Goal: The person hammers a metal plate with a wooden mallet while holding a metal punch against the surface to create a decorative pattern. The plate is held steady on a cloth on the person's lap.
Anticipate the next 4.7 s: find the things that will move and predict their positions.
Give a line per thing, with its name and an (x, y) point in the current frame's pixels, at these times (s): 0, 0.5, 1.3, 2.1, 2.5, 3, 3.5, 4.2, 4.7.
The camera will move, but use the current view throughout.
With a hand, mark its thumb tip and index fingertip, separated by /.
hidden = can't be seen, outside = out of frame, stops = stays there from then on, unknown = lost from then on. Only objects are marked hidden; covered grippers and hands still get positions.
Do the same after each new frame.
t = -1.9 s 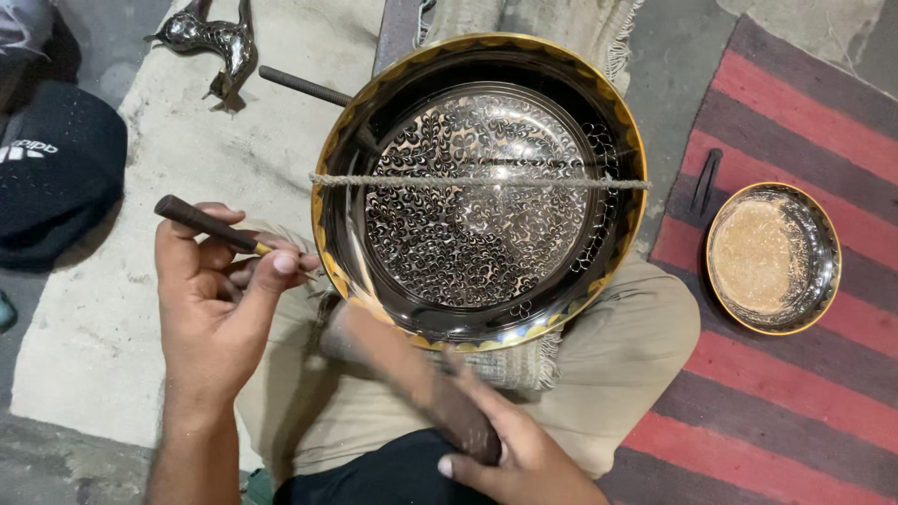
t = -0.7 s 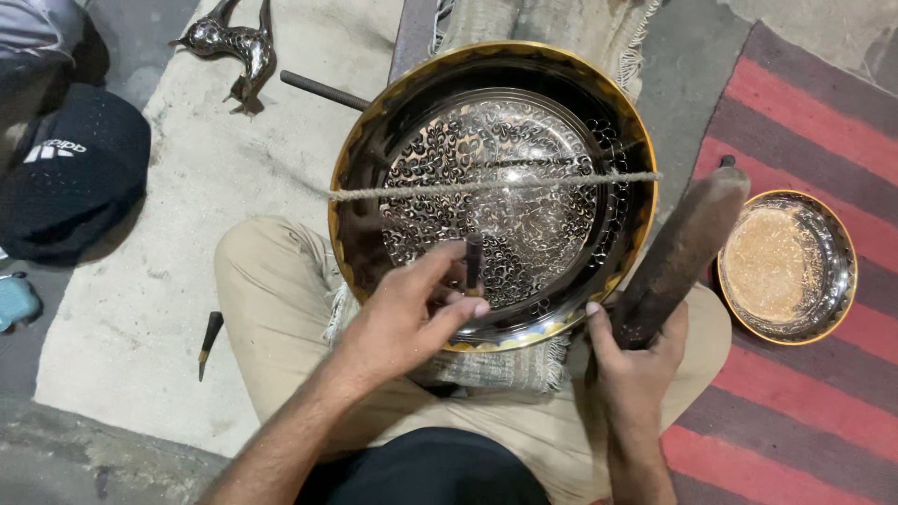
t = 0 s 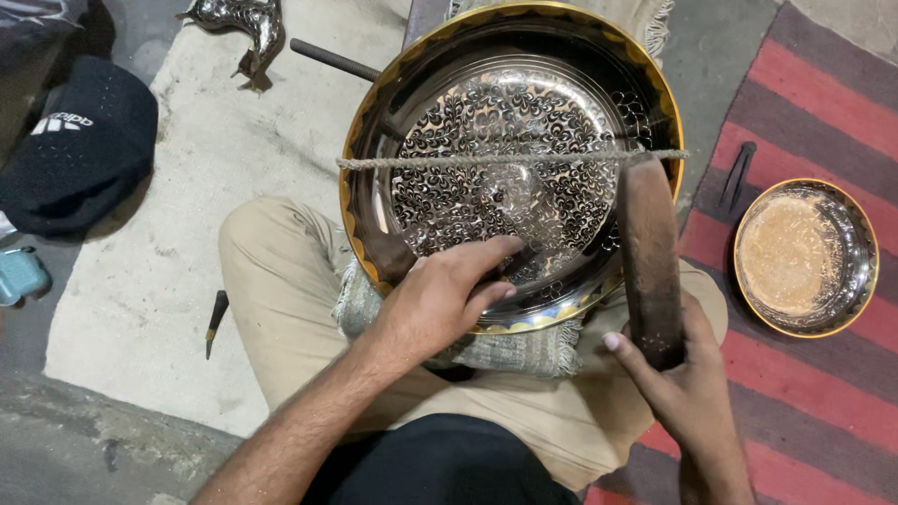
wooden mallet stick: (651, 264) (570, 211) (492, 219) (550, 177) (506, 181) (546, 127) (515, 207) (536, 266) (537, 312)
dark metal punch: (514, 265) (440, 208) (388, 216) (398, 226) (385, 214) (387, 201) (393, 192) (415, 207) (410, 244)
left hand: (511, 289)/(515, 238) (433, 232)/(438, 189) (381, 235)/(387, 201) (392, 243)/(399, 206) (390, 231)/(381, 198) (388, 218)/(383, 187) (389, 212)/(395, 172) (400, 229)/(424, 195) (387, 252)/(422, 237)
right hand: (612, 344)/(646, 294) (565, 274)/(597, 211) (499, 263)/(516, 212) (519, 252)/(539, 194) (549, 234)/(526, 166) (536, 208)/(541, 128) (555, 249)/(570, 182) (538, 306)/(574, 269) (505, 343)/(546, 323)

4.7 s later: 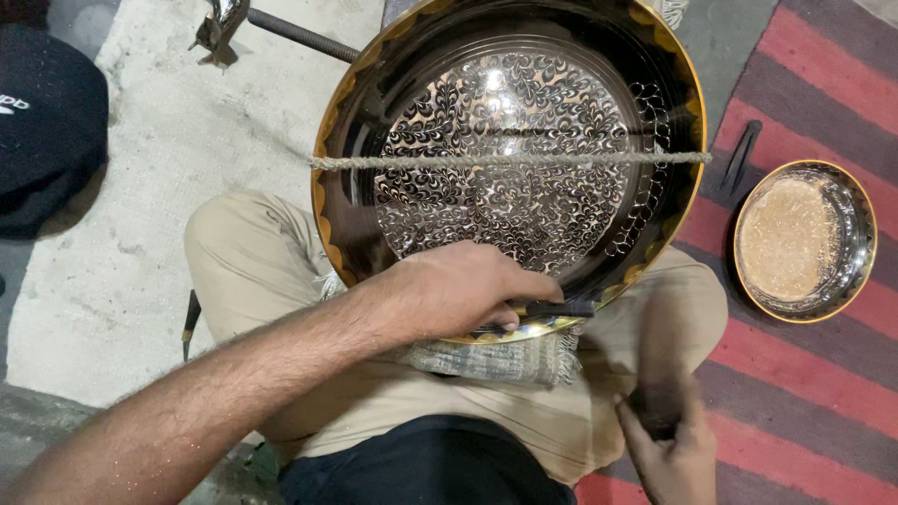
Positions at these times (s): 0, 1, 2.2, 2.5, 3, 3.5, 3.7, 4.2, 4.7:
wooden mallet stick: (661, 362) (600, 385) (437, 290) (433, 270) (399, 283) (357, 257) (344, 270) (325, 272) (360, 277)
dark metal punch: (550, 309) (490, 350) (349, 324) (355, 317) (330, 312) (307, 310) (301, 318) (284, 317) (295, 306)
left hand: (522, 320)/(561, 297) (467, 350)/(499, 340) (373, 337)/(348, 318) (365, 335)/(350, 301) (341, 326)/(324, 300) (327, 324)/(306, 308) (321, 326)/(301, 315) (304, 321)/(283, 313) (300, 320)/(291, 299)
right hand: (625, 398)/(671, 373) (554, 413)/(584, 401) (520, 302)/(471, 249) (500, 300)/(471, 246) (454, 299)/(428, 244) (419, 300)/(385, 246) (409, 302)/(373, 249) (376, 299)/(341, 250) (394, 310)/(379, 262)

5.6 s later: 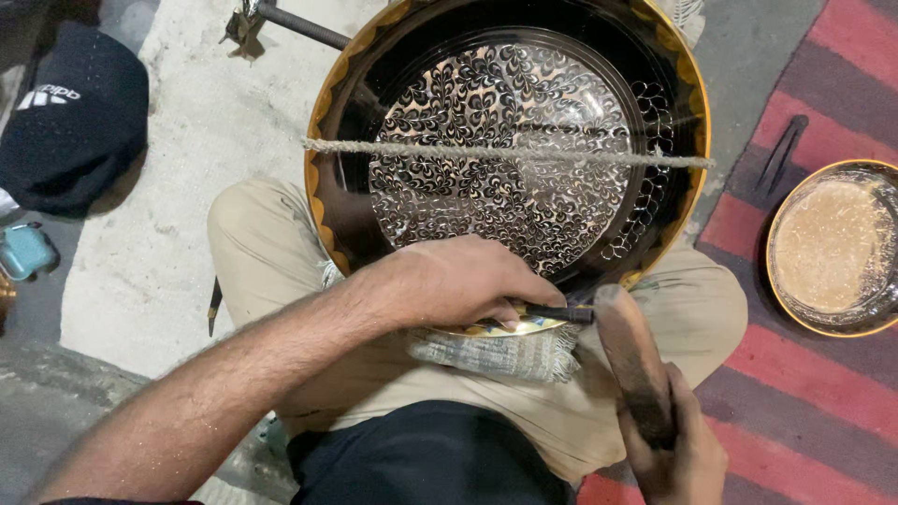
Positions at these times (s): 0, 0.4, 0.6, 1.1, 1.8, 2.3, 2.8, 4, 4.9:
wooden mallet stick: (634, 365) (610, 378) (631, 361) (604, 294) (613, 167) (547, 213) (531, 229) (592, 287) (646, 384)
dark metal punch: (550, 311) (523, 320) (485, 279) (500, 285) (493, 255) (449, 253) (424, 275) (478, 273) (514, 306)
left hand: (521, 324)/(568, 302) (497, 327)/(541, 306) (477, 308)/(492, 255) (490, 310)/(506, 264) (488, 291)/(483, 245) (468, 284)/(445, 258) (463, 289)/(433, 274) (479, 300)/(487, 256) (488, 317)/(523, 292)
right hand: (621, 411)/(675, 370) (594, 413)/(649, 384) (593, 407)/(653, 365) (634, 359)/(672, 284) (649, 287)/(640, 185) (643, 259)/(598, 170) (644, 253)/(582, 157) (641, 347)/(659, 270) (581, 421)/(634, 393)

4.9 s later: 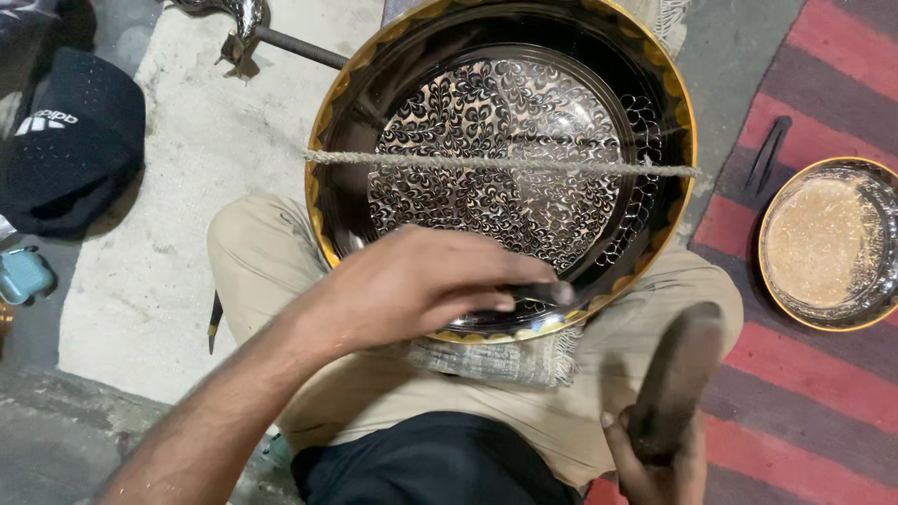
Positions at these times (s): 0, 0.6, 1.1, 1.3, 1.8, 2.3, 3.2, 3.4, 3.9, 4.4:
wooden mallet stick: (675, 383) (701, 254) (691, 148) (712, 127) (776, 140) (758, 256) (626, 278) (710, 218) (628, 231) (680, 242)
dark metal punch: (530, 293) (282, 191) (300, 175) (291, 176) (286, 144) (421, 251) (511, 270) (506, 270) (482, 263) (531, 260)
large black engraved plate with gold rim: (501, 166) (499, 182) (497, 173) (502, 173) (509, 173) (546, 159) stops
left hand: (500, 308)/(540, 276) (305, 241)/(291, 176) (315, 222)/(299, 156) (311, 219)/(296, 155) (312, 193)/(294, 126) (435, 301)/(428, 242) (503, 296)/(512, 249) (497, 295)/(507, 247) (491, 286)/(473, 244) (520, 293)/(524, 245)
right hand: (605, 426)/(662, 393) (604, 310)/(674, 279) (647, 246)/(699, 176) (649, 234)/(686, 140) (662, 229)/(727, 162) (671, 318)/(725, 280) (626, 358)/(659, 294) (627, 322)/(666, 274) (703, 279)/(688, 209) (729, 318)/(736, 258)

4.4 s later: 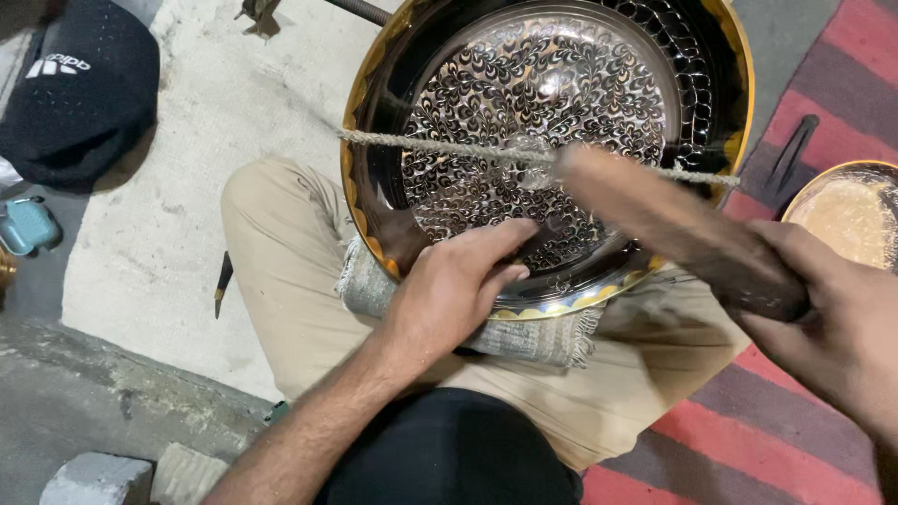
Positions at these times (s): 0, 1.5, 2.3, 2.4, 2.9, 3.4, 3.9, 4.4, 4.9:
wooden mallet stick: (683, 231) (651, 363) (727, 191) (655, 231) (623, 218) (701, 172) (643, 146) (609, 218) (570, 173)
dark metal punch: (536, 238) (586, 290) (543, 254) (525, 254) (498, 272) (548, 255) (525, 259) (494, 266) (485, 253)
left hand: (523, 270)/(530, 223) (547, 302)/(588, 280) (536, 284)/(535, 242) (532, 280)/(517, 247) (528, 287)/(496, 258) (557, 284)/(539, 235) (542, 287)/(516, 247) (525, 278)/(491, 268) (520, 260)/(485, 253)
right hand: (724, 308)/(736, 250) (614, 409)/(662, 386) (738, 313)/(748, 233) (759, 296)/(744, 212) (766, 255)/(732, 170) (789, 248)/(789, 160) (745, 250)/(718, 175) (740, 234)/(686, 173) (692, 212)/(656, 142)

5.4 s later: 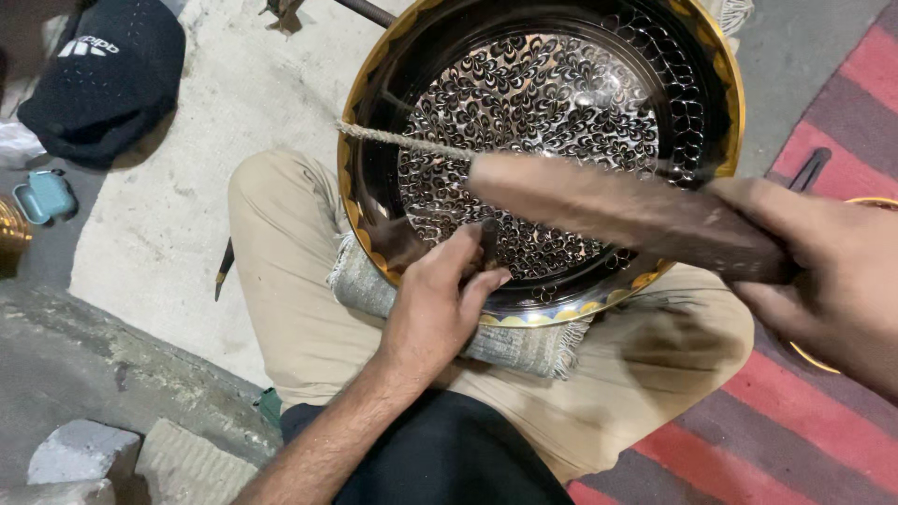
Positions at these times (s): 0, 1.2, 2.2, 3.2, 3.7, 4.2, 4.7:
wooden mallet stick: (629, 216) (621, 233) (517, 37) (443, 27) (472, 112) (498, 200) (491, 231)
dark metal punch: (488, 244) (455, 113) (415, 50) (376, 112) (399, 112) (430, 147) (427, 156)
left hand: (501, 274)/(481, 235) (449, 141)/(464, 94) (419, 71)/(414, 40) (389, 123)/(374, 109) (400, 129)/(398, 106) (417, 158)/(436, 140) (410, 159)/(437, 153)
right hand: (720, 274)/(701, 188) (563, 277)/(598, 272) (539, 91)/(541, 32) (464, 94)/(457, 43) (503, 135)/(501, 93) (501, 228)/(528, 197) (483, 253)/(503, 241)

